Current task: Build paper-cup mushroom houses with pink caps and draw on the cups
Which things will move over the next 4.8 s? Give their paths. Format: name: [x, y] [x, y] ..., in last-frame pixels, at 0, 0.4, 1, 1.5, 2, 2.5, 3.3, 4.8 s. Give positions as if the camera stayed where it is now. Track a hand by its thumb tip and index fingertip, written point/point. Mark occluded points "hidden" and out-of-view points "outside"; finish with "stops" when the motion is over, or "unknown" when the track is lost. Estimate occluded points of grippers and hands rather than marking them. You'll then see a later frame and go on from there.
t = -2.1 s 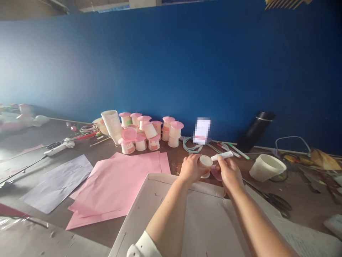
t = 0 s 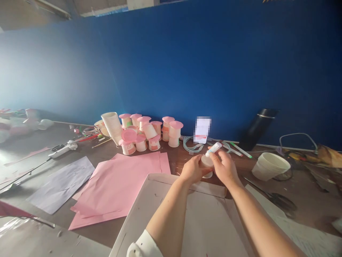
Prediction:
white glue tube: [214, 148] [208, 150] [209, 154] [217, 150] [211, 152] [220, 155] [219, 152] [219, 151]
right hand: [211, 151]/[208, 148] [205, 154]/[202, 150] [205, 157]/[204, 154] [212, 153]/[212, 152] [208, 155]/[209, 155] [215, 157]/[218, 159] [214, 157]/[218, 157] [213, 155]/[214, 155]

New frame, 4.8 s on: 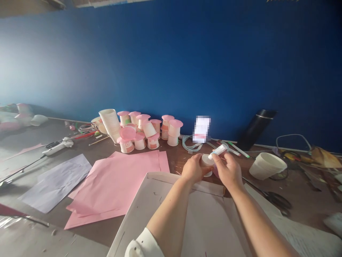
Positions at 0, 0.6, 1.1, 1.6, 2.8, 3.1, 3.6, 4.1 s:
white glue tube: [219, 151] [226, 150] [223, 152] [212, 152] [237, 150] [234, 160] [228, 161] [227, 160]
right hand: [212, 154]/[214, 154] [221, 151]/[217, 151] [225, 150]/[218, 151] [210, 155]/[210, 154] [234, 149]/[228, 152] [231, 159]/[238, 158] [230, 160]/[235, 157] [221, 169]/[229, 173]

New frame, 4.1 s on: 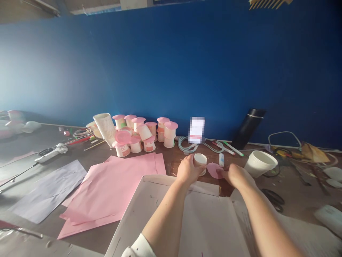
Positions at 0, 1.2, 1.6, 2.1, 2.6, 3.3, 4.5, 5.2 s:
pink paper circle: [215, 170] [216, 163] [214, 152] [203, 159] [201, 160] stops
left hand: [206, 165]/[197, 157] [207, 165]/[198, 157] [209, 168]/[198, 154] [193, 150]/[188, 149] [195, 152]/[194, 156] [194, 154]/[191, 158] stops
right hand: [216, 169]/[224, 172] [219, 165]/[222, 167] [218, 156]/[219, 151] [207, 155]/[209, 152] [205, 156]/[207, 154] [201, 157]/[205, 155] [204, 155]/[203, 159] [203, 157]/[202, 157]

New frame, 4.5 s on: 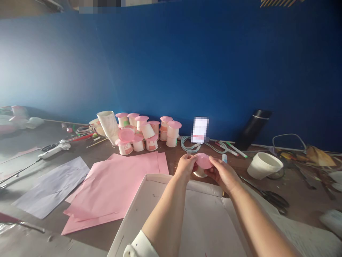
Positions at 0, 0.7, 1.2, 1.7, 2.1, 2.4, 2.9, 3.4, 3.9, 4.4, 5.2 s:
left hand: [198, 155]/[195, 158] [200, 154]/[195, 158] [205, 158]/[198, 158] stops
right hand: [208, 155]/[206, 159] [207, 157]/[206, 157] [207, 157]/[207, 157] [208, 156]/[206, 158] [205, 159]/[206, 157] [205, 159]/[205, 158] [207, 157]/[206, 157] [205, 159]/[203, 153] [204, 159]/[203, 153] [204, 159]/[203, 153] [205, 161]/[206, 152]

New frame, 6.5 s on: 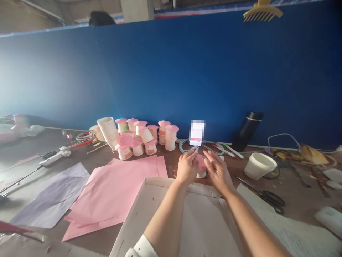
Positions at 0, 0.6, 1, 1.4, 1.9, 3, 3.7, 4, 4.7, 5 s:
left hand: [196, 158]/[199, 153] [197, 160]/[200, 155] [197, 160]/[201, 155] [198, 159]/[200, 154] [194, 156]/[195, 150] [197, 159]/[198, 152] [197, 157]/[198, 153] [198, 158]/[198, 153] [198, 159]/[195, 152] [193, 153]/[190, 149]

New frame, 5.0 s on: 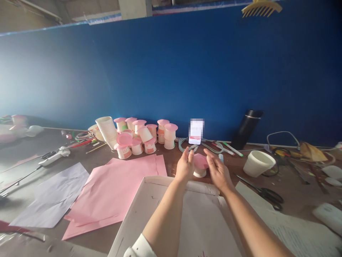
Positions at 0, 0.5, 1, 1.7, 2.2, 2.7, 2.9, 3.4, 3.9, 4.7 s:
white paper cup: [200, 171] [199, 170] [199, 170] [199, 172] [198, 171] [196, 166] [193, 163] [182, 157] [163, 152] [162, 152]
pink paper circle: [200, 161] [200, 161] [200, 160] [200, 161] [199, 159] [197, 155] [194, 153] [182, 148] [163, 142] [162, 144]
left hand: [192, 151]/[189, 147] [206, 175]/[194, 156] [202, 170]/[195, 163] [198, 170]/[197, 161] [196, 167]/[196, 159] [202, 167]/[192, 159] [199, 163]/[188, 157] [186, 157]/[177, 152] [168, 151]/[158, 147] [168, 150]/[155, 148]
right hand: [208, 156]/[204, 150] [207, 158]/[207, 150] [200, 161]/[200, 153] [195, 163]/[194, 157] [196, 163]/[195, 155] [200, 160]/[202, 148] [203, 160]/[206, 148] [201, 162]/[204, 150] [201, 162]/[202, 152] [199, 163]/[200, 155]

